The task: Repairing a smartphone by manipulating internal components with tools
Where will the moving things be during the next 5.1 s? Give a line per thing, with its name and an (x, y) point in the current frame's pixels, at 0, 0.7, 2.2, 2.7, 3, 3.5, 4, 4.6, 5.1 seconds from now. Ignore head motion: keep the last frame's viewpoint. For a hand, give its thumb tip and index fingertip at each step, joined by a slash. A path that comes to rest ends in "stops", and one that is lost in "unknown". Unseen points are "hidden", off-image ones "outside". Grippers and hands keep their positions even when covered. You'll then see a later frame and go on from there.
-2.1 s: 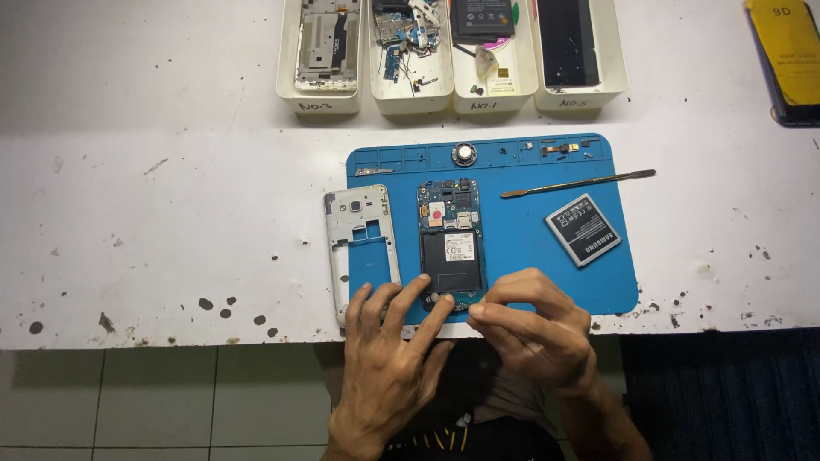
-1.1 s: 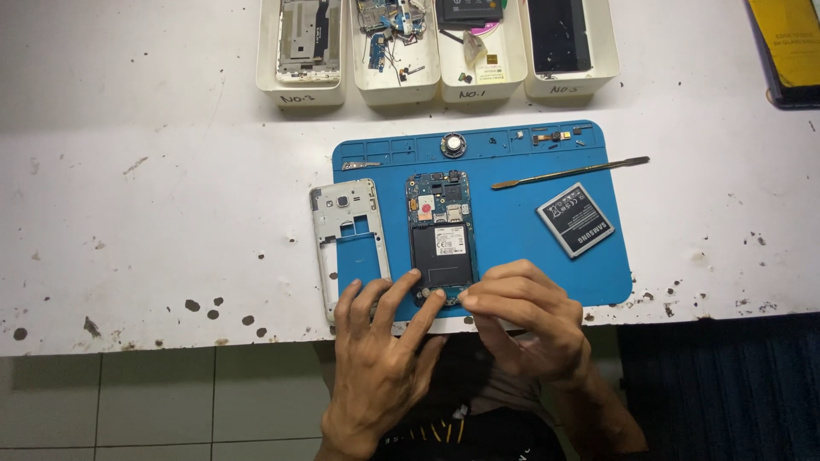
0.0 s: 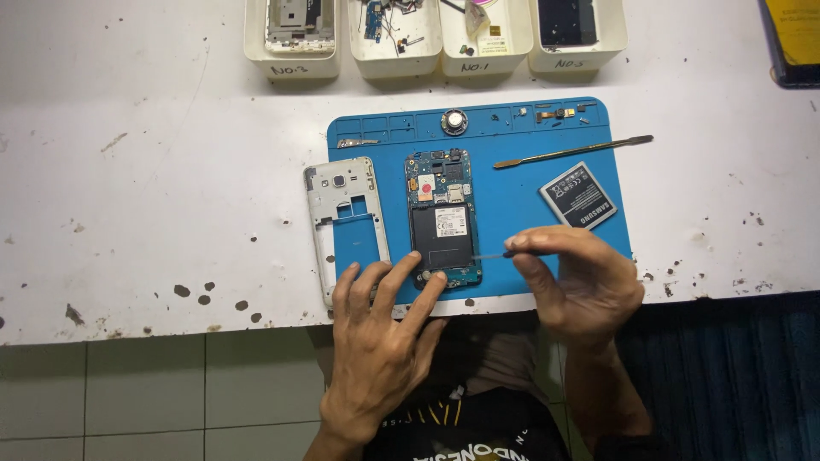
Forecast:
thin gray antenna cable: (492, 256) (515, 143) (454, 267) (433, 268) (429, 273) hidden hidden hidden hidden
left hand: (442, 315)/(440, 278) (439, 323)/(441, 277) (435, 318)/(422, 268) (429, 319)/(418, 274) (428, 316)/(422, 277) (425, 291)/(422, 264) (435, 315)/(425, 269) (419, 287)/(432, 281) (407, 239)/(419, 221)
right hand: (515, 257)/(530, 244) (530, 161)/(533, 151) (493, 257)/(502, 218) (460, 273)/(439, 254) (454, 280)/(439, 260) (461, 292)/(453, 276) (458, 291)/(455, 272) (461, 292)/(461, 279) (616, 102)/(627, 109)

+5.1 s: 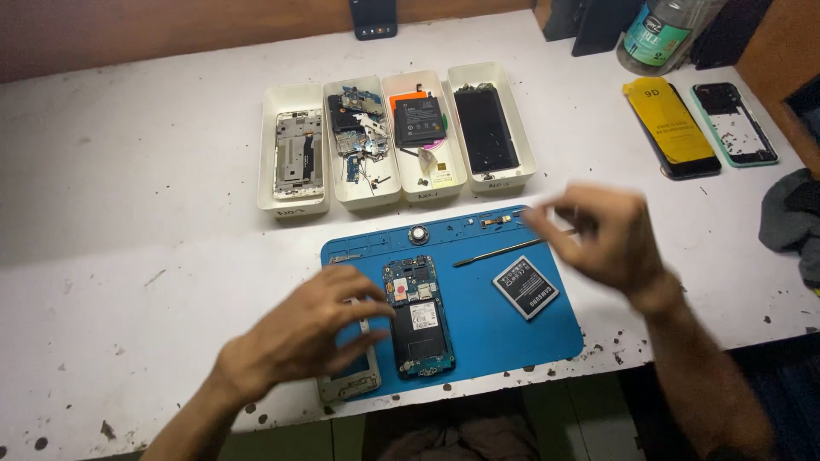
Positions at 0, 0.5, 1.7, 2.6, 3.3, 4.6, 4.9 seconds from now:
left hand: (384, 336)/(394, 320) (335, 250)/(334, 243) (340, 251)/(340, 243) (338, 241)/(340, 220) (331, 237)/(333, 219) (335, 242)/(336, 224) (335, 244)/(337, 227)
right hand: (526, 219)/(537, 221) (479, 86)/(477, 84) (478, 83)/(475, 77) (464, 109)/(464, 102) (458, 112)/(458, 120) (455, 91)/(452, 91) (460, 78)/(461, 82)

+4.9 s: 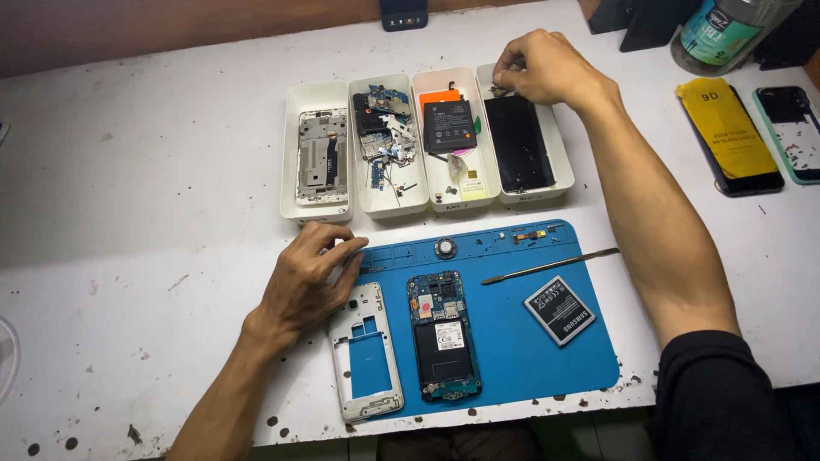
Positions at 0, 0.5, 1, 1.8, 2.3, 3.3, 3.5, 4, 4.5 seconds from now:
right hand: (498, 78)/(498, 82) (517, 87)/(504, 88) (494, 89)/(505, 78) (508, 121)/(508, 101) (489, 105)/(486, 101) (515, 118)/(502, 113) (514, 127)/(505, 127) (465, 201)/(463, 194) (454, 199)/(458, 191)

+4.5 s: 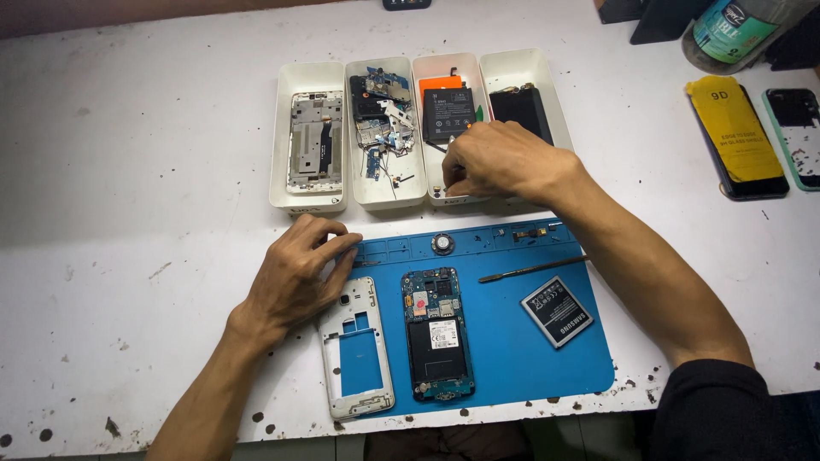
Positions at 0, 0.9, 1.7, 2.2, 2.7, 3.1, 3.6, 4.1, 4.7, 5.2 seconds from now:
small black camera module: hidden (458, 205) (451, 270) (431, 275) (407, 277) (409, 276) (409, 276) (409, 274) (430, 240) (432, 250)
left hand: (353, 246)/(360, 243) (358, 253)/(367, 246) (392, 259)/(403, 241) (393, 271)/(406, 256) (386, 287)/(398, 290) (383, 288)/(398, 294) (385, 293)/(397, 296) (384, 294)/(393, 298) (382, 286)/(396, 278) (382, 265)/(396, 252)
right hand: (452, 193)/(456, 185) (458, 201)/(452, 192) (455, 278)/(449, 260) (441, 274)/(426, 268) (410, 273)/(402, 271) (408, 272)/(418, 271) (404, 271)/(417, 270) (407, 268)/(419, 268) (430, 242)/(429, 239) (436, 254)/(436, 253)

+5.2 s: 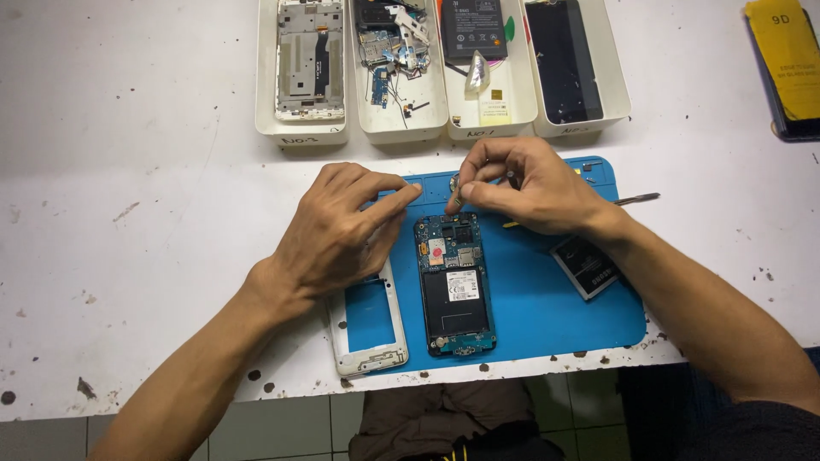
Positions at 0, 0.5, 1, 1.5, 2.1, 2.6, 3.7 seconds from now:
small black camera module: (455, 190) (442, 198) (428, 219) (440, 190) (455, 152) (492, 79) hidden
left hand: (397, 207)/(416, 189) (393, 225)/(422, 215) (400, 219)/(421, 230) (400, 219)/(417, 231) (398, 226)/(416, 230) (393, 242)/(424, 220) (392, 225)/(421, 225)
right hand: (461, 193)/(460, 193) (446, 204)/(435, 180) (429, 211)/(438, 220) (417, 217)/(442, 216) (466, 152)/(478, 162) (538, 9)/(536, 4) (469, 76)/(467, 61)

